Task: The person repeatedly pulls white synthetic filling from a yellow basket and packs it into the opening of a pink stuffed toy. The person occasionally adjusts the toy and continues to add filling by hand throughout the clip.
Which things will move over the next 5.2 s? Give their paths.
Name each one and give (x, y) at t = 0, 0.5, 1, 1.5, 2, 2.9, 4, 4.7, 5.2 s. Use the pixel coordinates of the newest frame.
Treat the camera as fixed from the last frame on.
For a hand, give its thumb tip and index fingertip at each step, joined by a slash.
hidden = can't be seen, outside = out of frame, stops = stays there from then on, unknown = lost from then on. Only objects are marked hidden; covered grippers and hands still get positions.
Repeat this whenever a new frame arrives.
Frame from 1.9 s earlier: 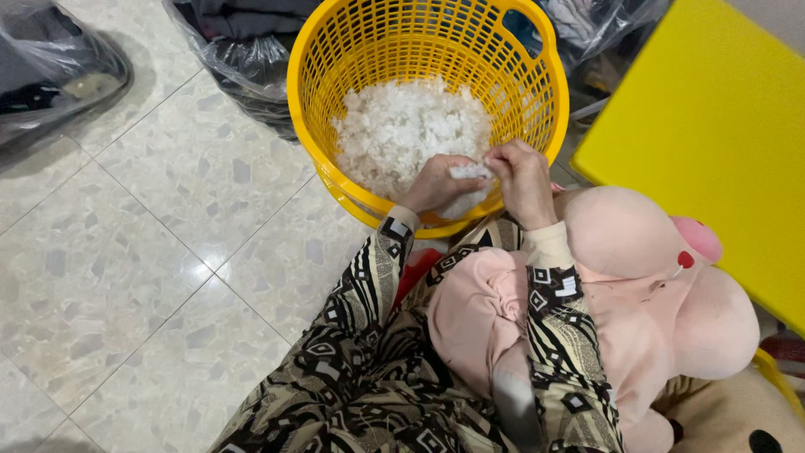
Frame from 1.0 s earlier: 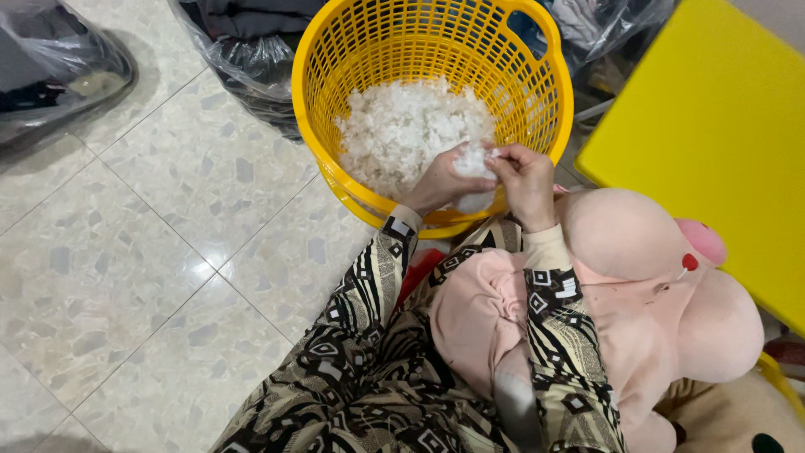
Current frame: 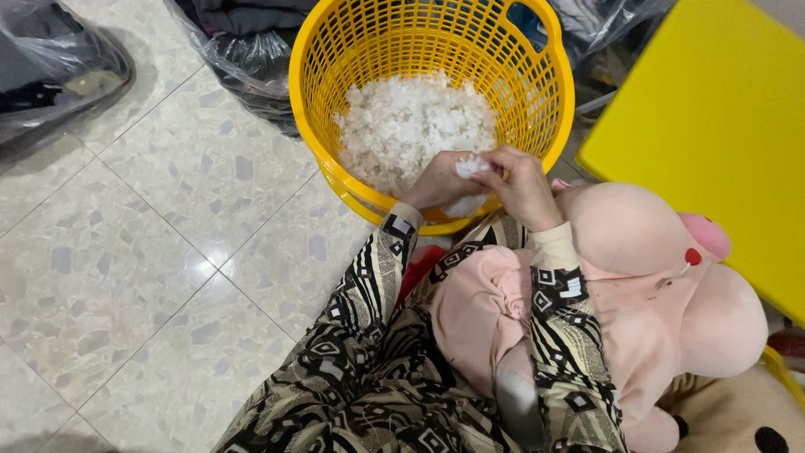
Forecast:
clump of white synthetic filling: (469, 180) (478, 181) (472, 166) (491, 155) (499, 170) (485, 170) (492, 167) (473, 153) (472, 170)
left hand: (487, 189)/(488, 175) (492, 189)/(489, 168) (483, 165)/(481, 138) (485, 162)/(481, 129) (431, 110)/(422, 99) (460, 127)/(461, 120) (444, 120)/(447, 115) (487, 173)/(475, 118) (483, 177)/(485, 162)
right hand: (478, 176)/(481, 160) (580, 127)/(584, 129) (513, 147)/(517, 119) (478, 163)/(501, 130) (492, 163)/(501, 152) (474, 169)/(482, 153) (482, 172)/(489, 157) (527, 152)/(492, 132) (502, 155)/(505, 155)

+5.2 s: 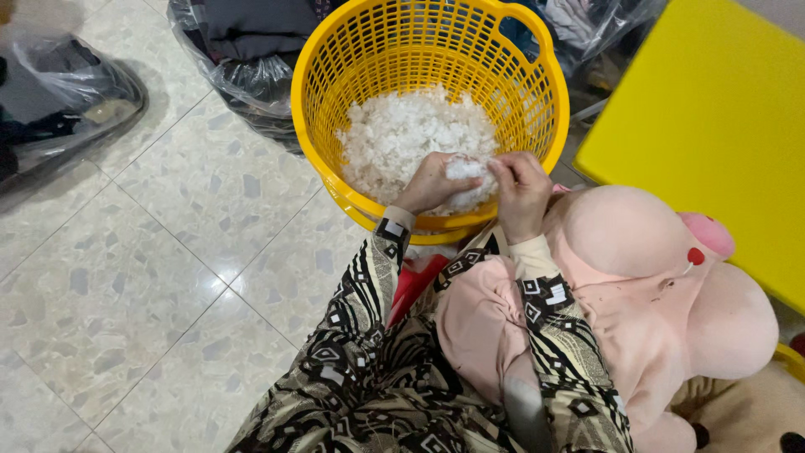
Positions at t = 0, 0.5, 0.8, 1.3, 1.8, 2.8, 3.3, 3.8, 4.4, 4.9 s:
clump of white synthetic filling: (467, 177) (443, 156) (451, 157) (449, 161) (449, 159) (438, 159) (452, 161) (453, 175) (456, 172) (461, 188)
left hand: (478, 184)/(479, 169) (455, 173)/(453, 134) (462, 174)/(462, 126) (460, 172)/(457, 147) (459, 172)/(456, 131) (456, 170)/(448, 136) (464, 187)/(464, 141) (467, 188)/(471, 167) (468, 194)/(468, 148) (467, 201)/(471, 184)
right hand: (494, 162)/(497, 162) (494, 155)/(525, 106) (475, 169)/(477, 140) (606, 163)/(604, 155) (477, 171)/(479, 149) (592, 131)/(588, 130) (476, 171)/(486, 135) (480, 163)/(483, 162) (494, 161)/(491, 146) (517, 159)/(515, 157)

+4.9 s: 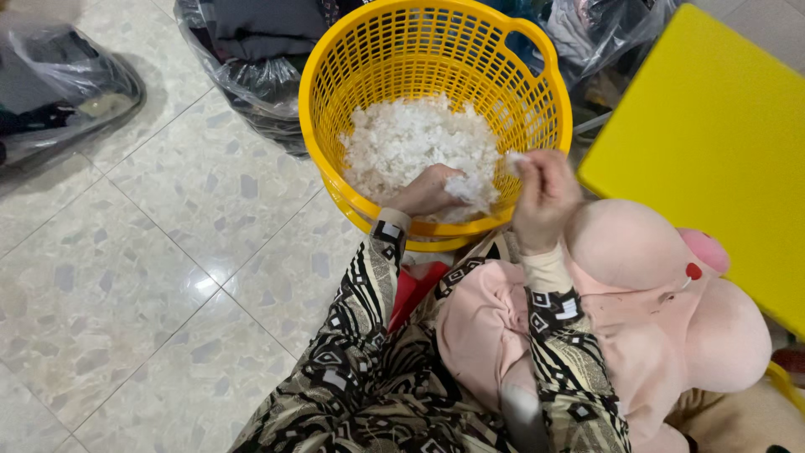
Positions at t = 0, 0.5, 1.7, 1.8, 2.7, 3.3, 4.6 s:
clump of white synthetic filling: (467, 190) (473, 158) (484, 177) (480, 167) (490, 172) (484, 176) (456, 156)
left hand: (472, 203)/(477, 187) (452, 140)/(458, 125) (463, 152)/(461, 132) (480, 180)/(480, 151) (405, 121)/(406, 111) (473, 167)/(470, 159) (476, 170)/(461, 153)
right hand: (527, 163)/(526, 162) (461, 184)/(506, 124) (468, 175)/(498, 155) (469, 177)/(490, 156) (486, 166)/(492, 155) (466, 184)/(475, 160) (517, 154)/(480, 147)

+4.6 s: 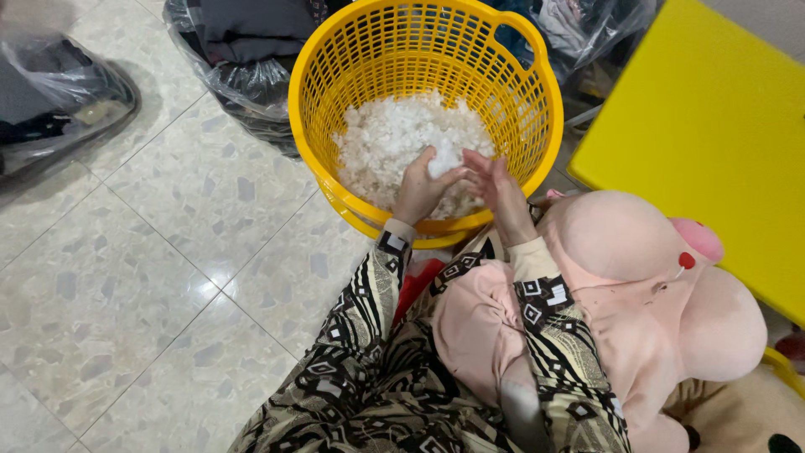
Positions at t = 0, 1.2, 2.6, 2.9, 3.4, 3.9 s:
clump of white synthetic filling: (444, 161) (452, 161) (461, 184) (452, 171) (450, 158) (440, 166)
left hand: (464, 174)/(449, 158) (459, 169)/(456, 151) (473, 193)/(467, 182) (467, 178)/(453, 152) (435, 144)/(449, 138) (454, 164)/(452, 152)
right hand: (503, 157)/(467, 151) (463, 174)/(473, 139) (526, 148)/(526, 150) (524, 141)/(539, 118) (463, 175)/(477, 144) (512, 159)/(511, 158)

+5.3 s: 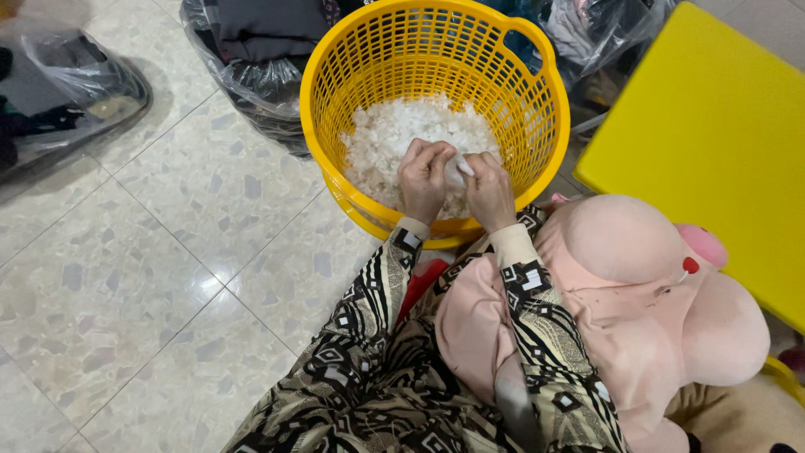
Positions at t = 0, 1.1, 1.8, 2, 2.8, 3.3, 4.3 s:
clump of white synthetic filling: (457, 170) (483, 164) (504, 162) (490, 166) (480, 176) (475, 163) (442, 164)
left hand: (450, 150)/(450, 147) (464, 162)/(462, 158) (404, 137)/(386, 117) (455, 151)/(445, 127) (431, 136)/(434, 134) (470, 160)/(462, 141) (455, 162)/(454, 150)
right hand: (465, 168)/(463, 162) (475, 164)/(477, 150) (495, 158)/(500, 147) (492, 155)/(491, 144) (477, 172)/(478, 167) (519, 159)/(480, 151) (551, 141)/(553, 144)

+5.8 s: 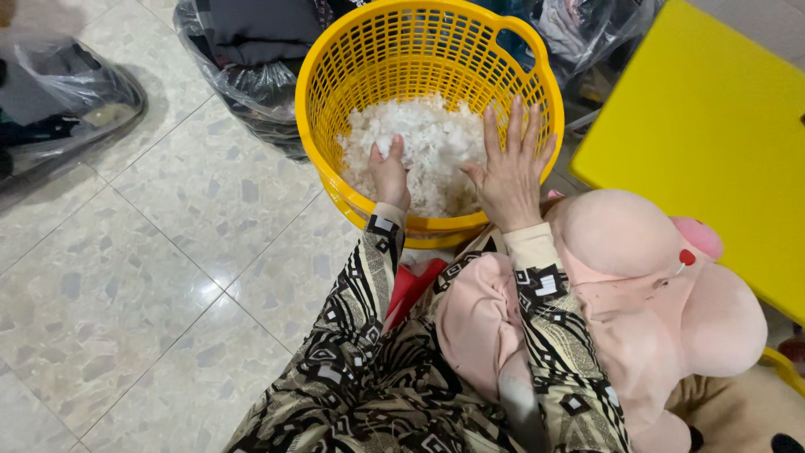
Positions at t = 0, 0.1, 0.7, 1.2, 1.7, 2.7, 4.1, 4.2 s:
clump of white synthetic filling: (390, 146) (395, 148) (451, 158) (405, 157) (428, 156) (479, 164) (487, 168) (480, 178)
left hand: (398, 137)/(395, 133) (400, 137)/(393, 133) (447, 144)/(459, 143) (401, 131)/(394, 143) (421, 134)/(426, 133) (473, 145)/(472, 139) (426, 123)/(421, 99) (429, 145)/(406, 109)
right hand: (461, 163)/(490, 110) (454, 166)/(488, 111) (457, 171)/(463, 145) (542, 161)/(541, 158) (476, 169)/(519, 114) (479, 167)/(481, 165) stops

